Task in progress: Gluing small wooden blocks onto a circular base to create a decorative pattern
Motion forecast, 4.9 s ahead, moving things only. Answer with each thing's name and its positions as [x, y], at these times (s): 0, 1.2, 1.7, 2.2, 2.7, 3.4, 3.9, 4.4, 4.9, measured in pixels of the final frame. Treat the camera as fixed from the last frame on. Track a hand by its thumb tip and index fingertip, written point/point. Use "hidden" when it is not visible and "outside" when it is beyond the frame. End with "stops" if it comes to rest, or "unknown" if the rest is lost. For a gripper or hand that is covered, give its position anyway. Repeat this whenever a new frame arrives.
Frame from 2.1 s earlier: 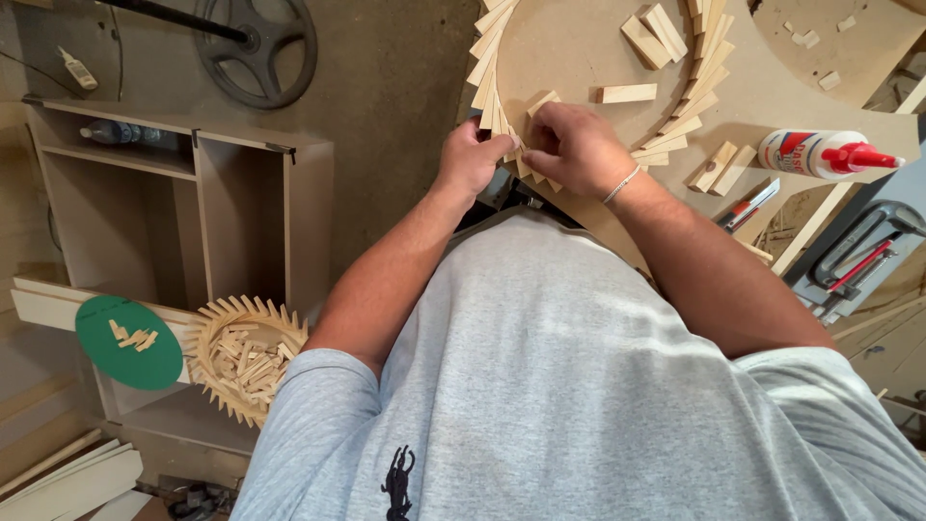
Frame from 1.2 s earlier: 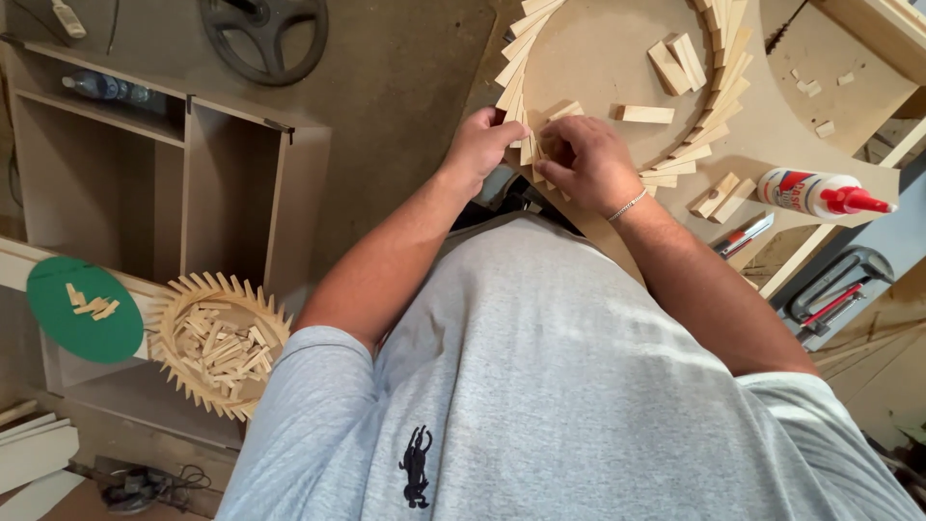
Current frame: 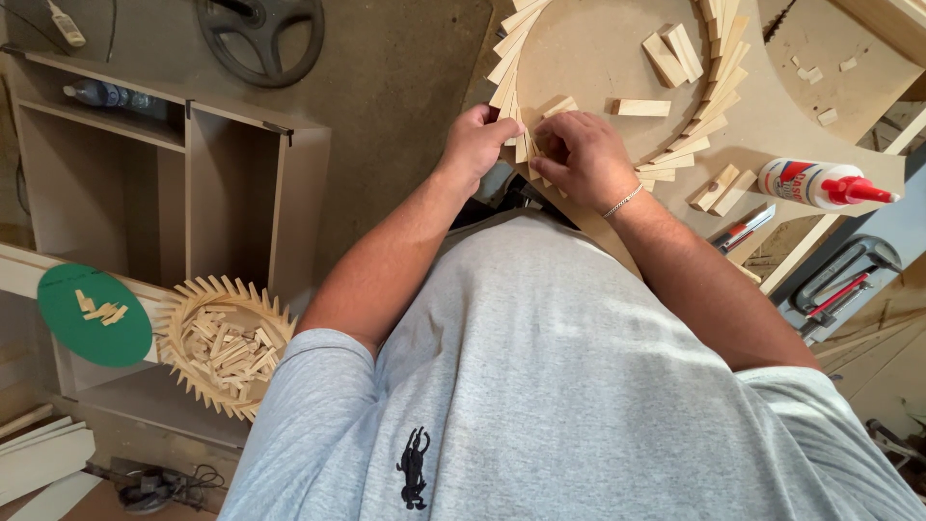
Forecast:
left hand: [526, 128]/[517, 125] [524, 128]/[516, 125] [518, 134]/[513, 124] [515, 134]/[513, 126] [507, 141]/[509, 132] stops
right hand: [534, 162]/[541, 139] [535, 164]/[541, 139] [534, 164]/[539, 138] [534, 163]/[540, 139] [537, 95]/[546, 87] [512, 91]/[534, 77] stops

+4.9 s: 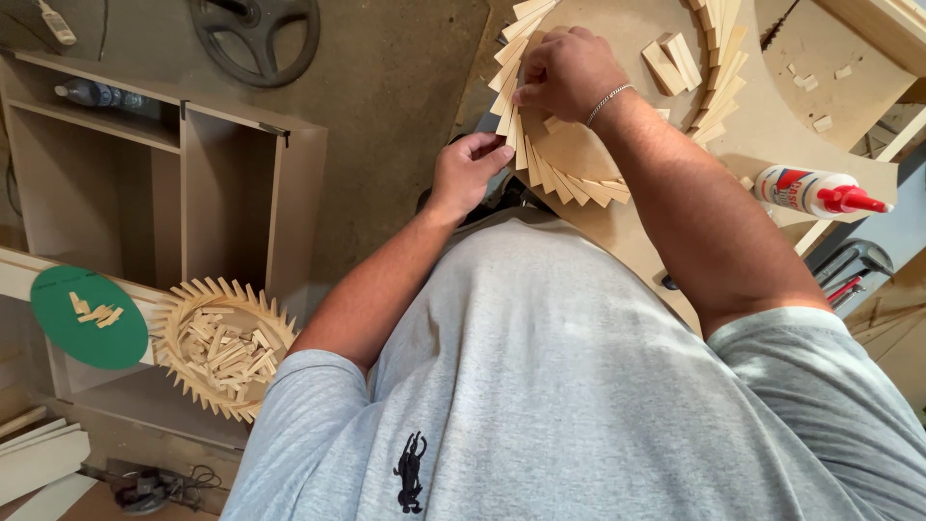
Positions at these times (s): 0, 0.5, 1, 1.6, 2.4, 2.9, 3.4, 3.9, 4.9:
left hand: [509, 147]/[506, 141] [502, 134]/[507, 139] [501, 134]/[504, 142] [502, 133]/[506, 135] [499, 107]/[498, 126] [498, 108]/[490, 131] [499, 87]/[503, 88] [498, 64]/[500, 86] [510, 92]/[501, 96]
right hand: [514, 99]/[534, 86] [517, 77]/[538, 81] [515, 79]/[535, 81] [523, 63]/[543, 79] [523, 62]/[547, 79] [523, 62]/[547, 78] [533, 50]/[544, 78] [656, 55]/[637, 87] [546, 201]/[560, 199]

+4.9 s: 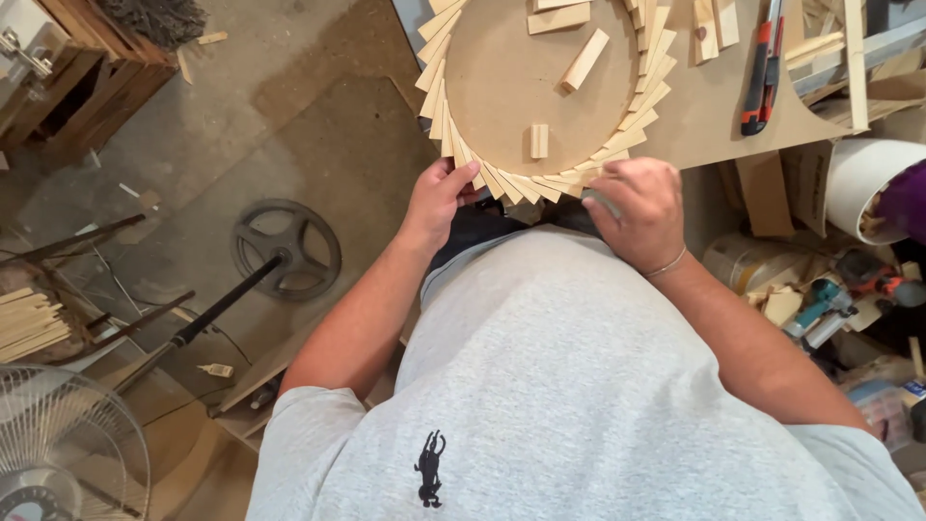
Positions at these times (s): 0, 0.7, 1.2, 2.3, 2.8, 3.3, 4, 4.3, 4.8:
round base with ring of angled wooden blocks: [544, 78] [544, 79] [548, 72] [546, 77] [544, 76] [563, 64] [541, 72] [545, 72] [551, 71]
left hand: [477, 159]/[475, 165] [465, 145]/[464, 148] [461, 148]/[464, 148] [458, 141]/[459, 143] [459, 139]/[459, 137] [462, 142]/[464, 140] [438, 138]/[443, 137] [432, 134]/[430, 128] [538, 212]/[535, 178]
right hand: [586, 197]/[594, 184] [532, 172]/[538, 165] [471, 141]/[477, 131] [469, 94]/[479, 106] [469, 97]/[477, 106] [472, 99]/[482, 113] [653, 95]/[651, 87] [656, 162]/[665, 149] [559, 202]/[552, 221]

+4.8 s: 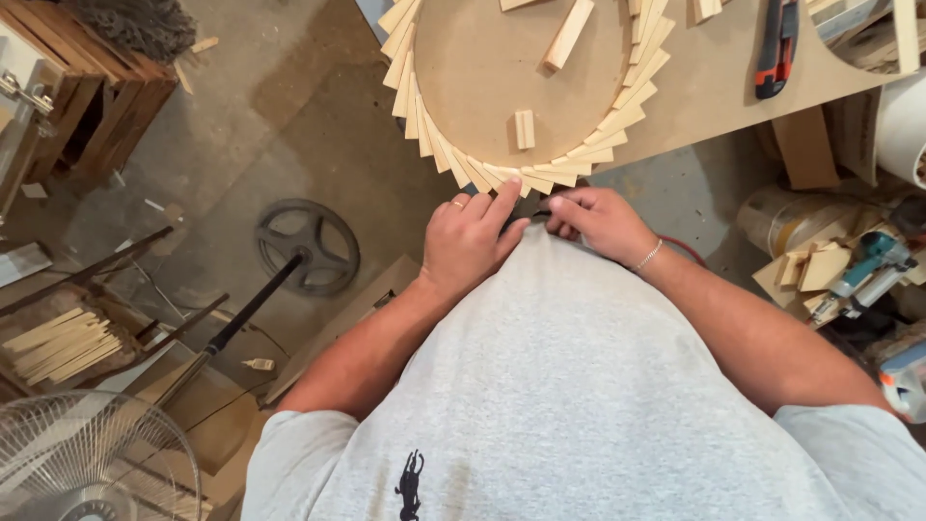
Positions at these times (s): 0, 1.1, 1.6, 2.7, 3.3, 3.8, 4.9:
left hand: [524, 220]/[517, 184] [520, 215]/[515, 177] [520, 216]/[516, 178] [522, 219]/[509, 183] [520, 215]/[507, 179] [521, 213]/[509, 180] [402, 138]/[417, 133]
right hand: [551, 200]/[546, 220] [550, 190]/[543, 203] [551, 190]/[544, 201] [534, 196]/[528, 189] [530, 191]/[524, 183] [534, 192]/[527, 183] [660, 95]/[668, 76]

